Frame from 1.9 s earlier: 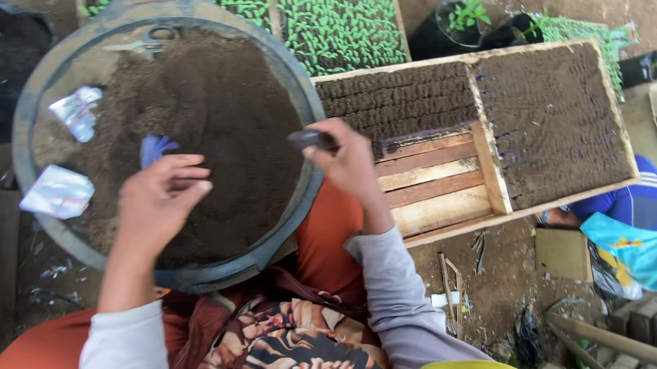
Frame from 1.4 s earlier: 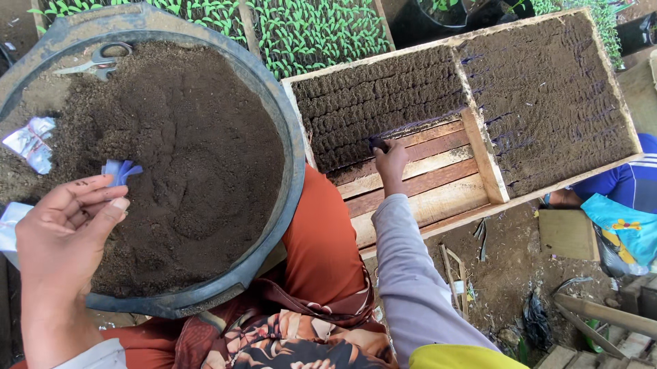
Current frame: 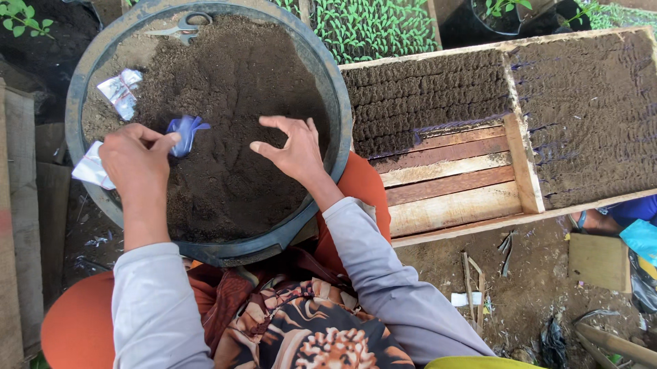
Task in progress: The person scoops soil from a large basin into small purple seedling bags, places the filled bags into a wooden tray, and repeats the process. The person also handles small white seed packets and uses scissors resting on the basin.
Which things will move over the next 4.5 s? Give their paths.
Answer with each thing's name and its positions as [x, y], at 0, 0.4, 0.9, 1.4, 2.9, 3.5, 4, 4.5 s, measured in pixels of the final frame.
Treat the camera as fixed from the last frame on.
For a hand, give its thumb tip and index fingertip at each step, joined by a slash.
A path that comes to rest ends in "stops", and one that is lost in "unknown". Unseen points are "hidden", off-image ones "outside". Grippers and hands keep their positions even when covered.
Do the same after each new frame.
small purple seedling bag: [180, 141] [214, 155] [231, 151] [228, 167] [226, 169] [234, 169] [236, 176] [221, 167]
left hand: [176, 135]/[161, 141] [211, 151]/[208, 148] [236, 152]/[235, 161] [214, 168]/[207, 162] [231, 179]/[226, 168] [218, 173]/[220, 153] [250, 192]/[245, 166] [230, 177]/[227, 165]
right hand: [252, 145]/[260, 123] [222, 170]/[224, 147] [240, 166]/[244, 160] [267, 136]/[278, 125] [241, 119]/[235, 114] [252, 177]/[242, 173] [255, 173]/[245, 169] [257, 184]/[251, 182]

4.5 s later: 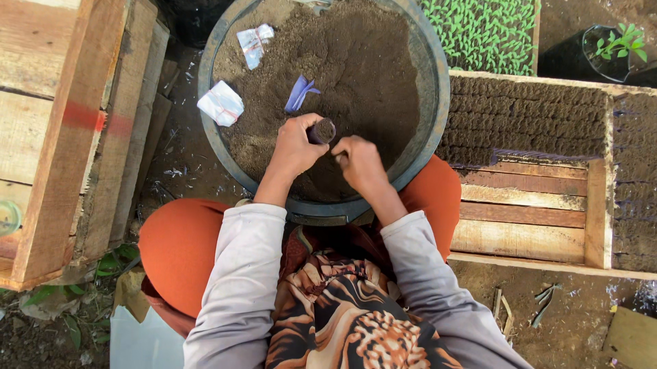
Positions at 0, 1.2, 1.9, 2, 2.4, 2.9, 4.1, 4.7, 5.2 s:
small purple seedling bag: [321, 131] [511, 136] [494, 160] [496, 161] hidden hidden hidden hidden hidden
small purple seedling bag: hidden hidden hidden hidden hidden [294, 92] [333, 100] [321, 111] [322, 115]
left hand: [325, 143]/[328, 131] [331, 137]/[332, 114] [326, 136]/[327, 112] [326, 135]/[327, 110] [290, 105]/[286, 83] [286, 94]/[284, 87] [327, 103]/[327, 101] [312, 112]/[318, 98] [320, 121]/[320, 110]
right hand: [339, 158]/[335, 154] [500, 143]/[512, 135] [494, 162]/[493, 157] [494, 165]/[493, 158] [505, 115]/[506, 107] [368, 89]/[360, 73] [347, 90]/[344, 86] [338, 89]/[341, 90] [353, 70]/[336, 69]

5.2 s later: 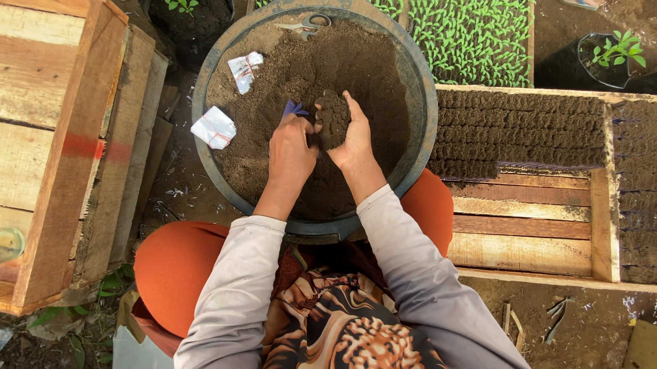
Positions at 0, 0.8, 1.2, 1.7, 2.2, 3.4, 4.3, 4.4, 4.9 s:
small purple seedling bag: [312, 138] [311, 143] [314, 147] [330, 145] [374, 146] [500, 173] hidden hidden hidden
small purple seedling bag: hidden hidden hidden hidden hidden hidden [287, 117] [286, 117] [299, 110]
left hand: [310, 143]/[309, 133] [314, 149]/[308, 135] [310, 150]/[312, 134] [335, 160]/[333, 141] [360, 166]/[361, 120] [296, 120]/[290, 95] [279, 118]/[281, 116] [277, 118]/[278, 117] [290, 104]/[288, 105]
right hand: [341, 93]/[325, 93] [324, 114]/[313, 118] [327, 149]/[320, 147] [354, 142]/[342, 136] [373, 152]/[375, 129] [495, 176]/[493, 169] [366, 95]/[358, 83] [364, 96]/[357, 85] [347, 100]/[346, 92]

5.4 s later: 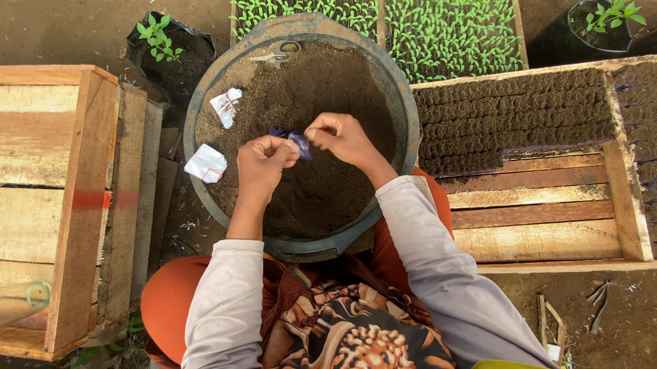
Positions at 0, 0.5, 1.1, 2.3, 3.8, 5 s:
small purple seedling bag: [299, 147] [291, 150] [296, 160] [306, 164] [409, 140] [499, 138]
left hand: [293, 143]/[295, 145] [287, 157]/[287, 144] [295, 168]/[293, 154] [299, 170]/[298, 155] [318, 175]/[318, 147] [262, 156]/[254, 133]
right hand: [308, 135]/[307, 135] [321, 149]/[336, 144] [323, 117]/[312, 119] [317, 167]/[308, 165] [406, 150]/[411, 133] [493, 142]/[496, 140]

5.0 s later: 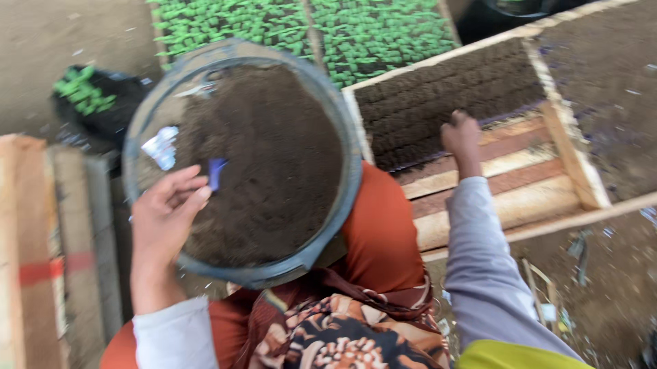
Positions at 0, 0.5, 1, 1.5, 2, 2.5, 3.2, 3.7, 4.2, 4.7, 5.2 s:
small purple seedling bag: hidden [222, 168] [221, 176] [243, 183] [255, 189] [236, 181] [255, 184] [249, 188] [252, 185] [260, 180] [249, 180]
left hand: [207, 192]/[196, 170] [225, 177]/[216, 169] [219, 179]/[215, 182] [244, 172]/[241, 180] [253, 185]/[243, 192] [239, 187]/[236, 175] [255, 189]/[249, 180] [251, 194]/[245, 182] [247, 189]/[245, 169] [266, 201]/[264, 182] [268, 187]/[263, 175]
right hand: [446, 128]/[450, 126] [268, 142]/[252, 131] [263, 158]/[262, 139] [242, 190]/[239, 178] [276, 85]/[280, 64] [256, 132]/[261, 128] [253, 130]/[250, 125] [243, 149]/[238, 157] [268, 185]/[261, 187] [277, 171]/[269, 177] [271, 205]/[269, 184]

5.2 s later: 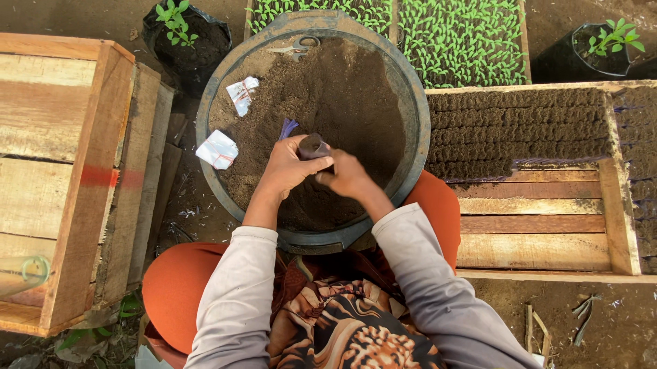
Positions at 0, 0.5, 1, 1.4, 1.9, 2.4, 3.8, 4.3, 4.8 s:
small purple seedling bag: [313, 148] [314, 151] [321, 153] [387, 142] [552, 165] [516, 166] hidden hidden hidden
small purple seedling bag: hidden hidden hidden hidden hidden hidden [284, 135] [291, 131] [318, 135]
left hand: [329, 160]/[327, 147] [319, 158]/[317, 138] [325, 161]/[325, 141] [338, 163]/[337, 138] [307, 147]/[300, 129] [297, 146]/[292, 128] [275, 132]/[276, 130] [282, 127]/[285, 130] [316, 130]/[316, 136]
right hand: [319, 179]/[321, 158] [334, 152]/[320, 140] [336, 165]/[322, 140] [381, 151]/[382, 128] [547, 167]/[555, 166] [516, 181]/[512, 178] [344, 127]/[337, 122] [334, 124]/[328, 116] [329, 131]/[327, 129]

